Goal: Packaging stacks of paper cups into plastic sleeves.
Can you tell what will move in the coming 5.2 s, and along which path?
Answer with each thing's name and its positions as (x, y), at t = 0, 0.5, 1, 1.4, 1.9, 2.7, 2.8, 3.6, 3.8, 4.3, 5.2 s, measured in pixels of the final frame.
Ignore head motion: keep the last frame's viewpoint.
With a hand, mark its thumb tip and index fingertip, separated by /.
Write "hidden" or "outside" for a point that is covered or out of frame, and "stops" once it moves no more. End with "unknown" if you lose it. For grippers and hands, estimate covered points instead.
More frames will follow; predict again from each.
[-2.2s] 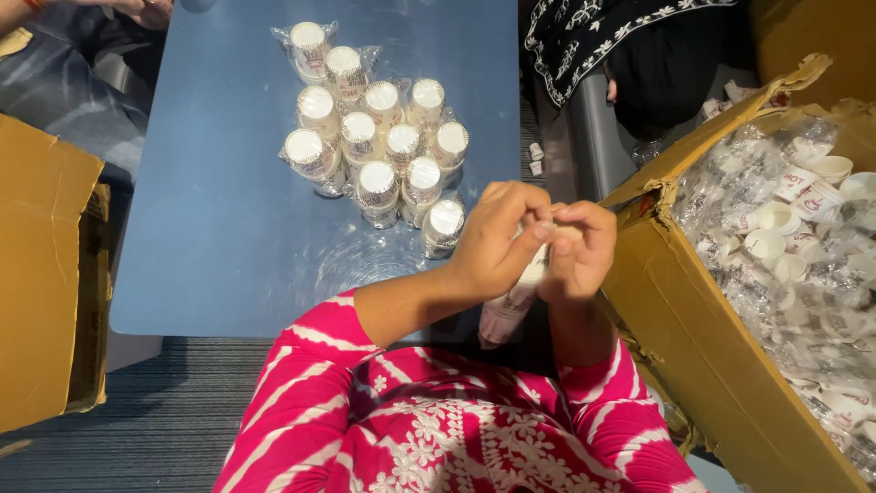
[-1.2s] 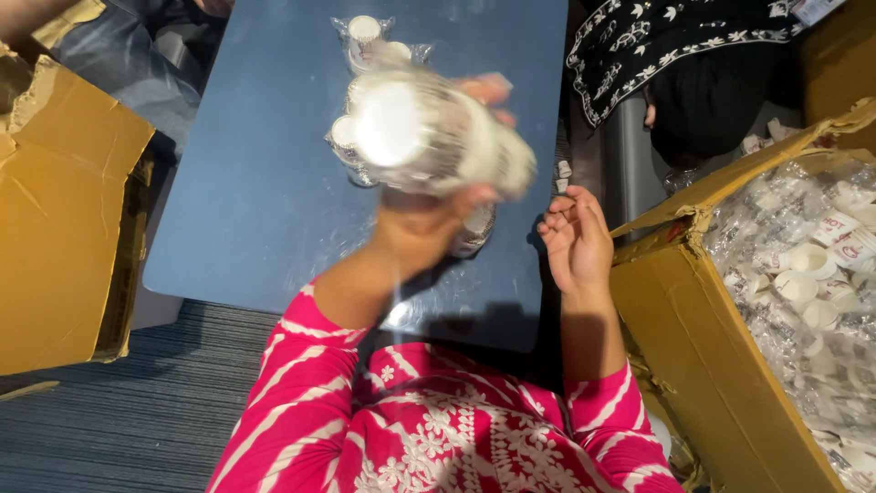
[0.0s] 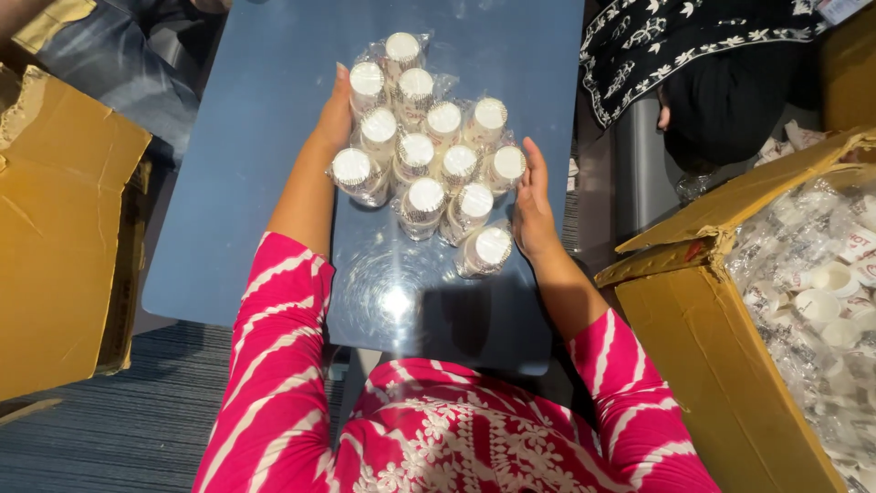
sleeved stack of paper cups: (379, 138) (376, 142) (375, 139) (356, 139) stops
sleeved stack of paper cups: (442, 129) (441, 139) (441, 135) (420, 138) stops
sleeved stack of paper cups: (485, 127) (463, 94) (451, 74) (434, 69) stops
sleeved stack of paper cups: (413, 163) (411, 170) (409, 169) (391, 170) stops
sleeved stack of paper cups: (457, 171) (454, 184) (456, 181) (449, 186) (443, 186) (451, 183) (453, 182) (465, 149) (463, 146) (462, 137) (450, 125)
sleeved stack of paper cups: (502, 174) (484, 140) (477, 112) (461, 102) (461, 102) (461, 102) (461, 102) (461, 102) (461, 102) (455, 84) (461, 78)
sleeved stack of paper cups: (360, 178) (349, 175) (350, 173) (333, 177) stops
sleeved stack of paper cups: (467, 214) (467, 214) (467, 214) (467, 214) (451, 230) (442, 235) stops
left hand: (338, 62)/(390, 67) (344, 65)/(394, 65) (340, 64)/(391, 65) (329, 71)/(377, 69) (332, 68)/(380, 69) (317, 75)/(365, 74) (320, 73)/(367, 76) (333, 70)/(379, 78) stops
right hand: (526, 188)/(528, 140) (467, 166)/(486, 121) (471, 155)/(487, 87) (500, 168)/(499, 163) (450, 214)/(452, 167) (452, 217)/(470, 155) (446, 213)/(459, 160) (452, 183)/(468, 146) (450, 181)/(468, 139) (446, 180)/(491, 91) (459, 311)/(484, 210)

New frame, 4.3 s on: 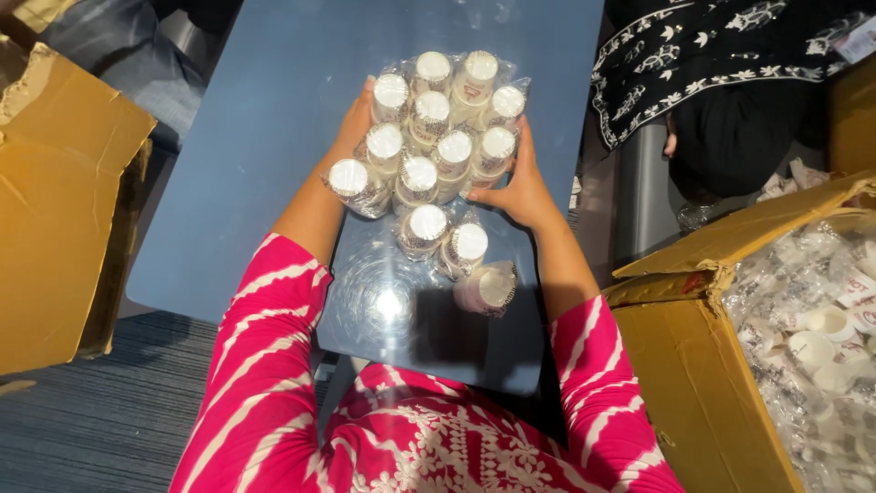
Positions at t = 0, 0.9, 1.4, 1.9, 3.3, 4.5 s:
sleeved stack of paper cups: (390, 103) (390, 106) (382, 101) (372, 99) (377, 95) (457, 114)
sleeved stack of paper cups: (490, 157) (492, 152) (492, 152) (492, 152) (482, 128) (466, 143)
sleeved stack of paper cups: (463, 251) (466, 256) (459, 201) (452, 191) stops
left hand: (369, 76)/(408, 87) (368, 79)/(411, 92) (360, 79)/(403, 88) (260, 92)/(300, 68) (342, 85)/(381, 74) (608, 402)/(642, 393)
right hand: (468, 196)/(521, 113) (474, 330)/(507, 232) (455, 244)/(482, 199) (429, 376)/(414, 360) (495, 148)/(498, 126) (761, 429)/(760, 433)

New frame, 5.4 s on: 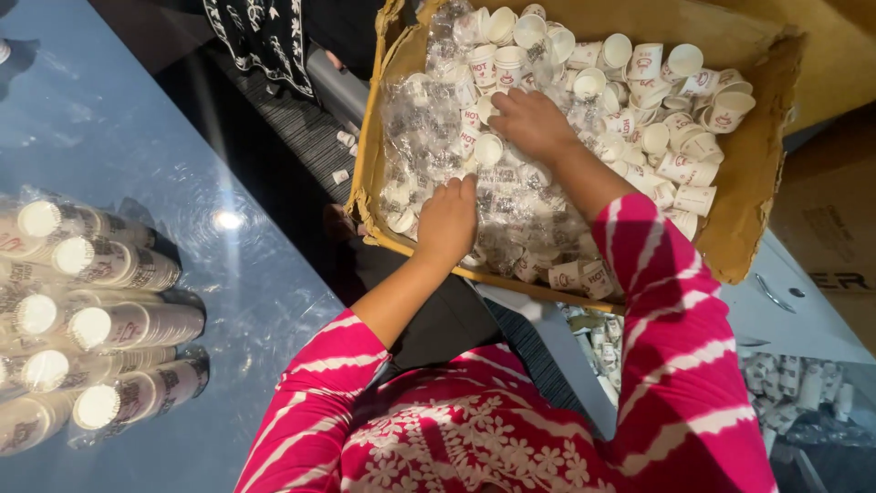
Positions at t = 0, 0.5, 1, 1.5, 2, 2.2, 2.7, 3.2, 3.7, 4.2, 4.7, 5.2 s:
unwrapped stack of nested paper cups: hidden (525, 143) (479, 186) (484, 190) (482, 184) (505, 200) (512, 208) (518, 210) (530, 219) (517, 217) (524, 215) (522, 211)
white printed paper cup: hidden hidden (540, 140) (549, 149) (485, 180) hidden hidden hidden hidden hidden hidden hidden
white printed paper cup: hidden hidden hidden hidden hidden hidden (598, 145) (520, 206) hidden hidden hidden hidden
left hand: (465, 209)/(468, 179) (502, 206)/(475, 159) (484, 208)/(471, 170) (493, 211)/(476, 171) (501, 205)/(468, 156) (504, 223)/(502, 176) (518, 226)/(512, 182) (529, 233)/(520, 174) (530, 239)/(533, 190) (528, 231)/(523, 173) (529, 235)/(526, 193) (531, 230)/(522, 179)
right hand: (510, 125)/(501, 120) (539, 165)/(541, 155) (541, 153)/(546, 131) (549, 167)/(545, 132) (491, 205)/(490, 182) (585, 108)/(577, 99) (620, 139)/(613, 133) (540, 192)/(533, 183) (715, 134)/(719, 121) (529, 223)/(514, 212) (721, 126)/(746, 103) (642, 140)/(636, 128)

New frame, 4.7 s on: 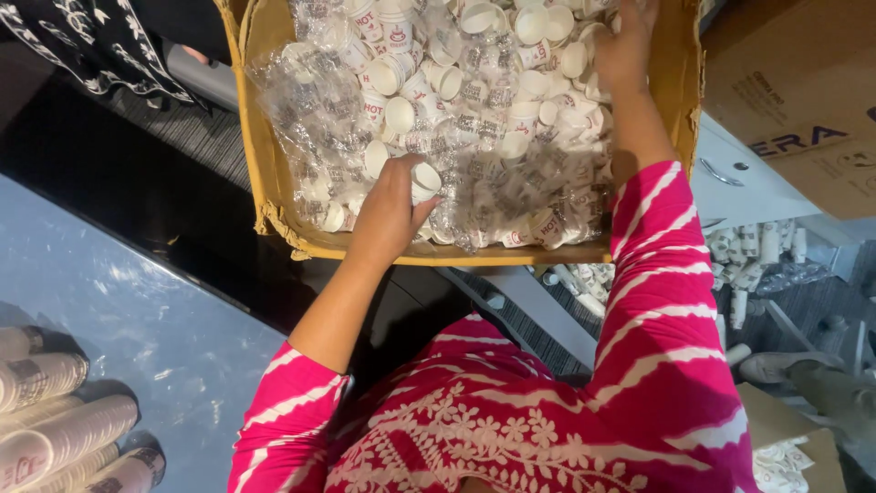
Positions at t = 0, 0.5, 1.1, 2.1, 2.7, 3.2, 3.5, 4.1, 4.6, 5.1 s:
white printed paper cup: hidden (507, 53) (416, 173) hidden hidden hidden hidden hidden hidden hidden
white printed paper cup: hidden hidden hidden (450, 141) (429, 179) hidden hidden hidden hidden hidden
white printed paper cup: hidden hidden hidden hidden hidden (454, 100) (408, 154) hidden hidden hidden
left hand: (438, 201)/(417, 158) (437, 195)/(407, 145) (432, 198)/(402, 145) (431, 202)/(391, 133) (440, 212)/(416, 136) (439, 204)/(391, 130) (431, 193)/(375, 127) (436, 202)/(406, 142) (432, 203)/(395, 132) (425, 203)/(403, 147)
right hand: (606, 13)/outside (522, 57)/(512, 47) (493, 138)/(485, 103) (453, 126)/(442, 117) (465, 93)/(462, 55) (450, 119)/(450, 86) (422, 176)/(424, 166) (515, 113)/(513, 109) (427, 167)/(428, 151) (498, 153)/(502, 145)

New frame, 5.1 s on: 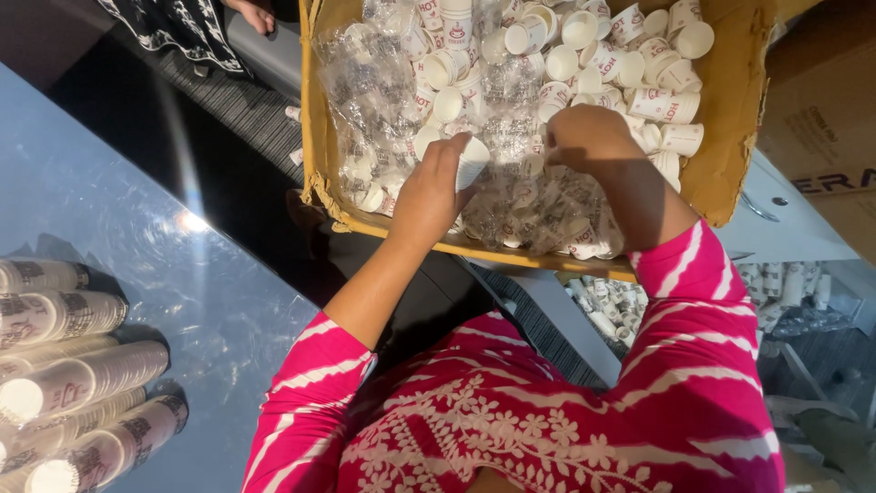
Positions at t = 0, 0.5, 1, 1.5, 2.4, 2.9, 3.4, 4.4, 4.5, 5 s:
unwrapped stack of nested paper cups: (469, 163) (466, 163) (479, 174) (480, 171) (463, 164) (473, 162) (467, 158) (477, 155) (477, 169) (485, 178)
white printed paper cup: hidden hidden hidden hidden hidden hidden hidden (529, 103) (501, 139) hidden
left hand: (472, 193)/(464, 134) (477, 186)/(435, 110) (482, 203)/(479, 143) (478, 202)/(482, 141) (479, 191)/(463, 117) (475, 199)/(473, 130) (480, 187)/(456, 113) (484, 195)/(461, 112) (486, 203)/(467, 117) (488, 209)/(486, 147)
right hand: (549, 157)/(555, 150) (493, 131)/(495, 119) (531, 79)/(524, 76) (613, 85)/(613, 63) (490, 157)/(482, 141) (569, 76)/(556, 65) (526, 112)/(523, 98) (516, 126)/(525, 92) (489, 152)/(494, 117) (564, 105)/(564, 81)

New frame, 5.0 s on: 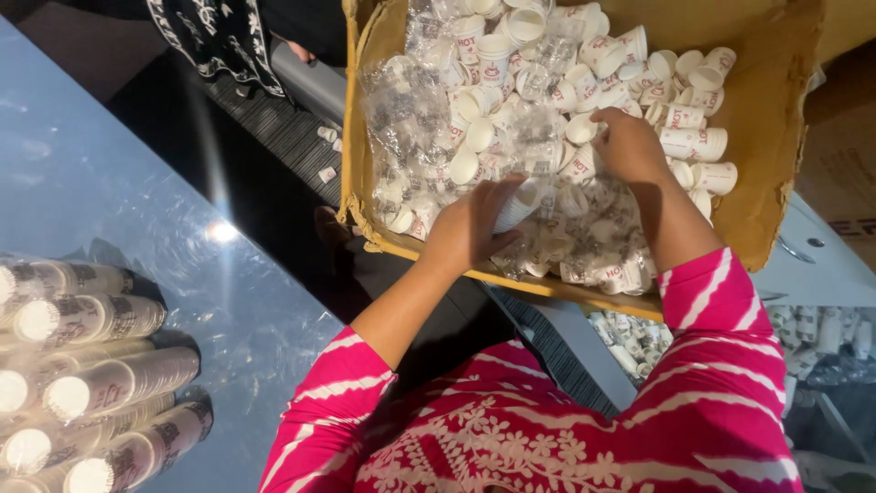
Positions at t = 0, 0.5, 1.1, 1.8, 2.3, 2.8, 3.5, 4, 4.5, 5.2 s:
unwrapped stack of nested paper cups: (516, 207) (514, 204) (509, 194) (518, 193) (512, 191) (508, 186) (514, 190) (520, 198) (523, 196) (526, 202)
white printed paper cup: hidden hidden hidden (581, 126) (547, 146) (517, 169) hidden hidden hidden hidden
white printed paper cup: hidden hidden hidden hidden hidden hidden (593, 119) (532, 181) hidden hidden
left hand: (517, 237)/(519, 178) (521, 236)/(518, 170) (522, 220)/(512, 156) (522, 219)/(520, 162) (526, 217)/(500, 146) (518, 212)/(504, 153) (525, 218)/(506, 151) (520, 233)/(512, 151) (518, 228)/(529, 163) (520, 233)/(533, 169)
right hand: (596, 139)/(597, 116) (605, 150)/(610, 111) (536, 180)/(530, 166) (585, 145)/(596, 82) (536, 166)/(532, 123) (576, 119)/(570, 105) (603, 109)/(612, 86) (516, 187)/(513, 162) (668, 115)/(691, 94) (558, 141)/(547, 110)

